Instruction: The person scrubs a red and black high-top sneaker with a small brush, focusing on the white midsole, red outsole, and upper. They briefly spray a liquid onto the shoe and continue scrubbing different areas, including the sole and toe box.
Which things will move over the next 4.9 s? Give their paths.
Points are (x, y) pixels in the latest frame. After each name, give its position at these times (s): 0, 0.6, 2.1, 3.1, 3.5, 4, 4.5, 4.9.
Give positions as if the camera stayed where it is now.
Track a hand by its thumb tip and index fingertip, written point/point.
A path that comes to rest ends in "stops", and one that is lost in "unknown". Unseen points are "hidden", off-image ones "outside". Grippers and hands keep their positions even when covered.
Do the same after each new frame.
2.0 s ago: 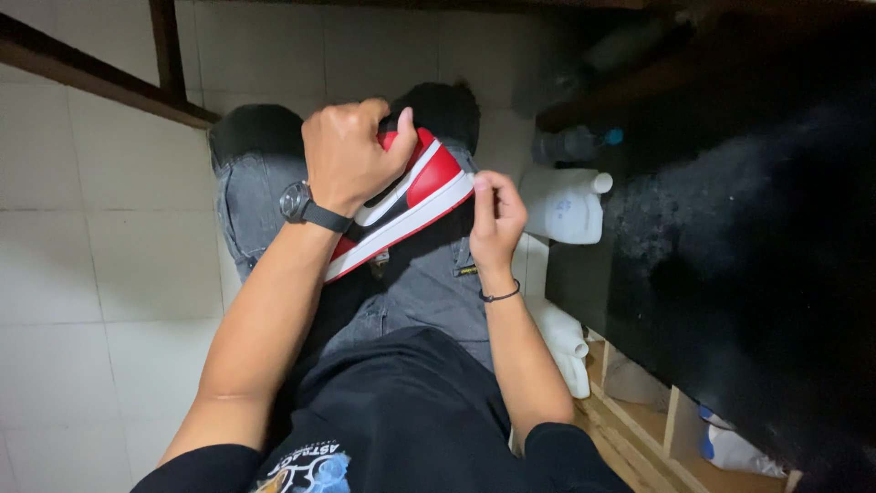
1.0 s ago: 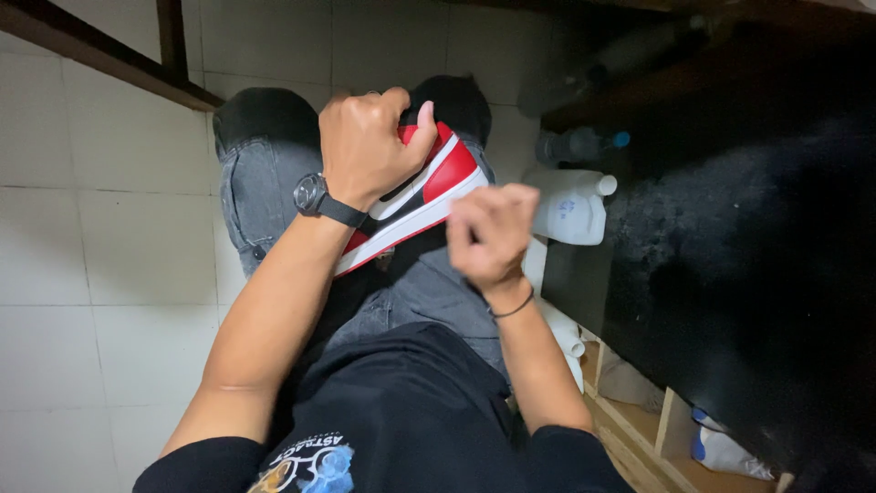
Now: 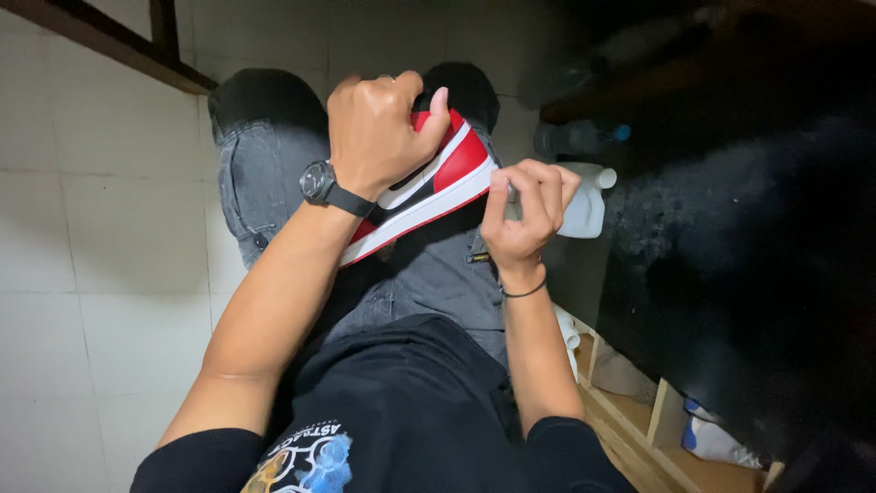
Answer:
small white cleaning pad: (494, 171) hidden hidden (485, 172) (440, 195) hidden hidden hidden
left hand: (438, 93)/(400, 119) (438, 90)/(401, 115) (440, 89)/(399, 112) (445, 109)/(389, 118) stops
right hand: (500, 179)/(490, 185) (485, 178)/(476, 183) (448, 192)/(444, 197) (485, 177)/(492, 176) (455, 189)/(456, 189) (451, 188)/(452, 189) (458, 188)/(456, 190) (427, 211)/(421, 212)

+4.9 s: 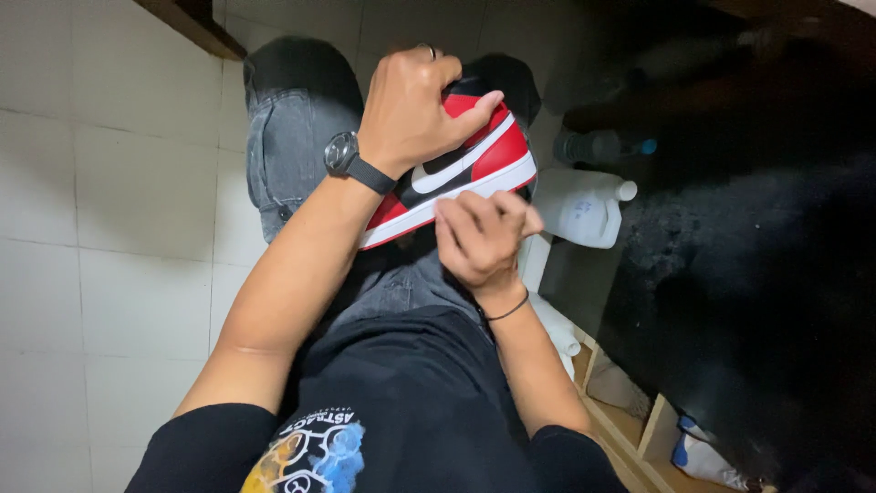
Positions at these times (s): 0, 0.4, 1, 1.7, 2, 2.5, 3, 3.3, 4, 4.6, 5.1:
red and black high-top sneaker: (442, 175) (441, 172) (438, 167) (436, 163) stops
small white cleaning pad: hidden hidden (448, 187) hidden hidden hidden (409, 216) hidden hidden hidden (497, 174)
left hand: (495, 93)/(436, 97) (494, 93)/(436, 97) (490, 88)/(427, 96) (486, 84)/(425, 93) (484, 82)/(422, 94) (480, 81)/(417, 94) (477, 78)/(415, 94) stops
right hand: (464, 201)/(457, 201) (476, 188)/(468, 194) (453, 194)/(446, 204) (459, 201)/(456, 204) (479, 194)/(475, 197) (487, 189)/(482, 196) (428, 215)/(425, 211) (450, 195)/(458, 198) (505, 176)/(500, 184) (514, 165)/(510, 171) (516, 165)/(513, 172)

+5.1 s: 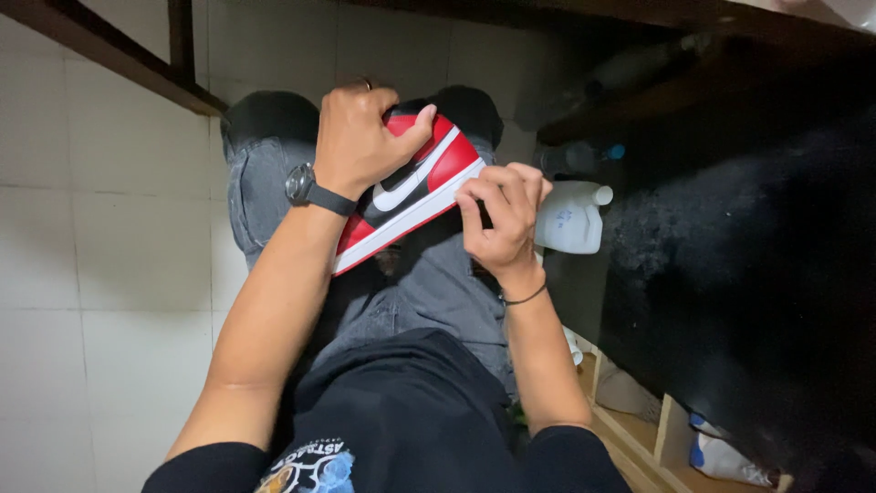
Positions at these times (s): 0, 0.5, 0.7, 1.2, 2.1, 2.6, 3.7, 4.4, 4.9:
red and black high-top sneaker: (400, 189) (400, 188) (401, 188) (399, 187) (348, 177) (332, 169) (271, 141) (254, 150) (261, 154)
small white cleaning pad: (458, 193) (479, 173) (490, 162) (387, 239) (513, 157) (384, 114) hidden hidden hidden
left hand: (428, 109)/(376, 132) (430, 108)/(374, 131) (429, 109)/(374, 132) (428, 110)/(376, 131) (373, 77)/(334, 79) (382, 230)/(349, 170) (272, 234)/(254, 174) (258, 241)/(231, 185) (259, 239)/(235, 180)
right hand: (474, 183)/(474, 190) (476, 184)/(475, 189) (489, 173)/(487, 178) (414, 234)/(403, 237) (529, 158)/(519, 157) (387, 123)/(401, 88) unknown

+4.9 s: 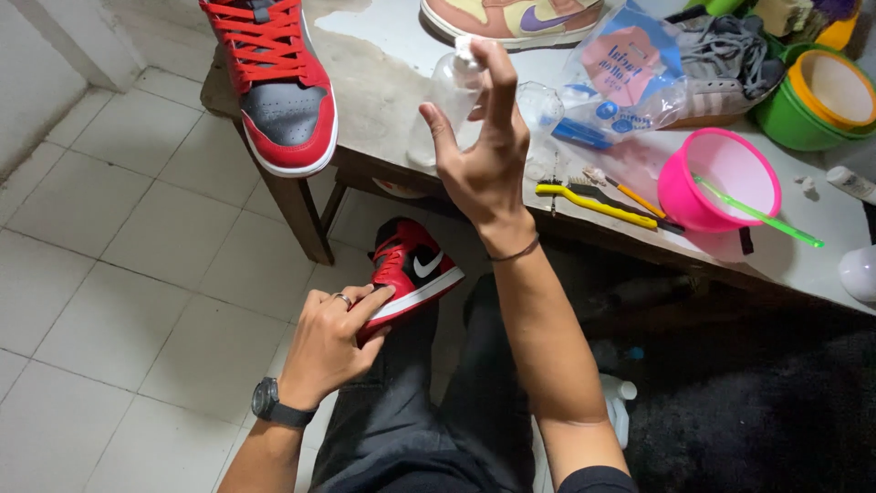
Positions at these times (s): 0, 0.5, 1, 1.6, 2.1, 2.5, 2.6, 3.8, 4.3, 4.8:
red and black high-top sneaker: (405, 277) (402, 282) (406, 275) (405, 276) (407, 277) (405, 274) (406, 272) (398, 276) (397, 272) (399, 257)
small white cleaning pad: (465, 48) (445, 210) (434, 299) hidden hidden hidden (388, 329) hidden (427, 285) (429, 290)
clear plastic bottle: (442, 107) (446, 143) stops
left hand: (381, 328)/(389, 287) (374, 341)/(386, 295) (388, 334)/(384, 300) (390, 335)/(383, 306) (392, 333)/(385, 305) (393, 334)/(386, 305) (394, 334)/(389, 304) (387, 345)/(370, 317) (386, 337)/(369, 314) (397, 314)/(391, 295)

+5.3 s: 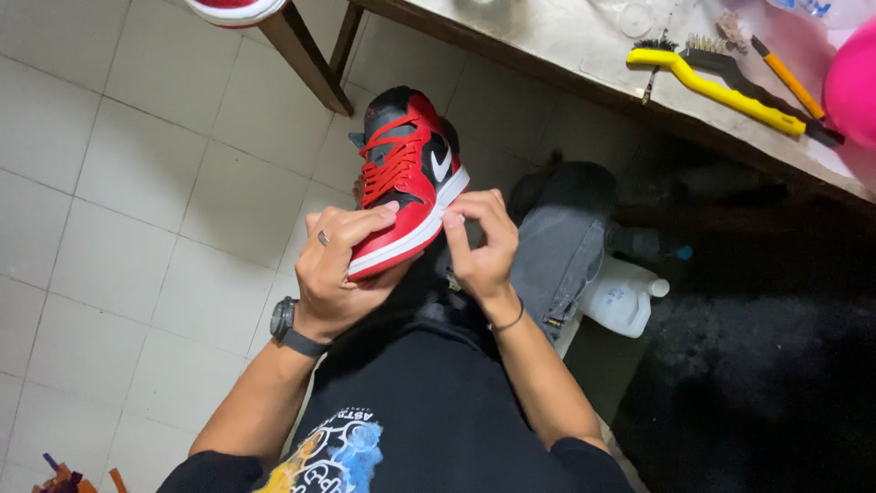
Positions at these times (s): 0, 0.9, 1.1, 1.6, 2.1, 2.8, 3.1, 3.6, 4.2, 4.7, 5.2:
red and black high-top sneaker: (402, 178) (409, 184) (411, 184) (395, 186) (409, 173) (429, 175) (432, 174) (434, 175) (438, 176) (432, 177) (420, 188)
small white cleaning pad: (445, 214) (463, 232) (428, 262) (447, 247) (465, 232) (497, 224) (504, 220) (510, 221) (509, 231) (499, 235) (485, 221)
left hand: (418, 243)/(398, 218) (438, 248)/(427, 229) (441, 251)/(431, 231) (435, 244)/(428, 224) (444, 244)/(460, 204) (475, 257)/(492, 212) (490, 251)/(497, 208) (488, 253)/(503, 212) (491, 256)/(504, 216) (491, 258)/(499, 220) (456, 270)/(467, 234)
right hand: (445, 213)/(442, 218) (456, 235)/(451, 239) (438, 254)/(438, 258) (454, 229)/(451, 232) (468, 223)/(465, 226) (501, 225)/(497, 230) (504, 226)/(502, 231) (514, 229)/(509, 237) (511, 235)/(508, 240) (499, 245)/(496, 248) (496, 216)/(491, 218)

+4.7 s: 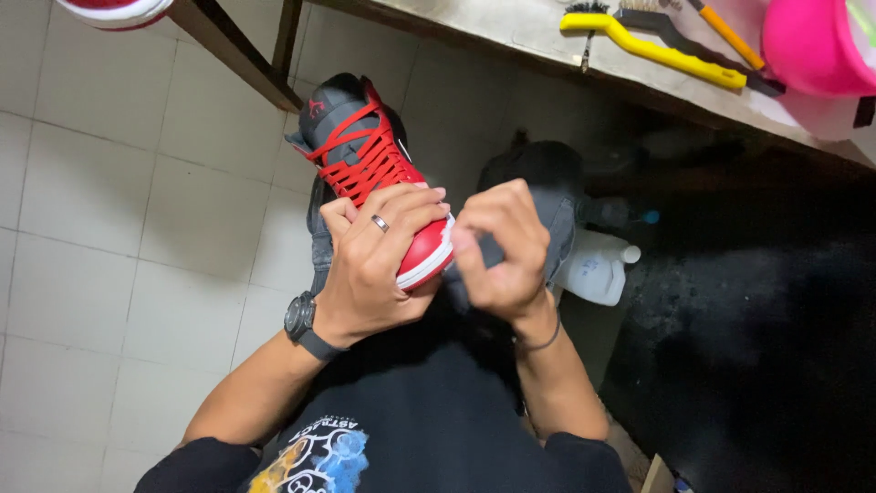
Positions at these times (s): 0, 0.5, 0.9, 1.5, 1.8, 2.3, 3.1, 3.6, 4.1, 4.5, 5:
red and black high-top sneaker: (374, 175) (363, 189) (361, 190) (376, 189) (385, 189) (391, 182) (396, 175) (402, 170) (408, 166) (404, 164) (408, 158)
small white cleaning pad: (450, 229) (441, 213) (411, 276) (436, 280) (463, 264) (479, 245) (486, 239) (496, 227) hidden hidden hidden
left hand: (447, 252)/(449, 213) (413, 269)/(417, 231) (421, 278)/(403, 251) (443, 266)/(433, 242) (452, 262)/(446, 238) (461, 258)/(461, 230) (464, 251)/(474, 214) (468, 249)/(481, 208) (476, 242)/(489, 201) (469, 240)/(491, 196) (479, 234)/(507, 186)
right hand: (450, 239)/(450, 242) (451, 207)/(447, 209) (424, 267)/(422, 264) (440, 288)/(441, 276) (464, 278)/(464, 267) (480, 260)/(480, 253) (486, 250)/(486, 244) (493, 243)/(493, 239) (496, 240)/(495, 233) (483, 245)/(487, 240) (500, 232)/(500, 228)

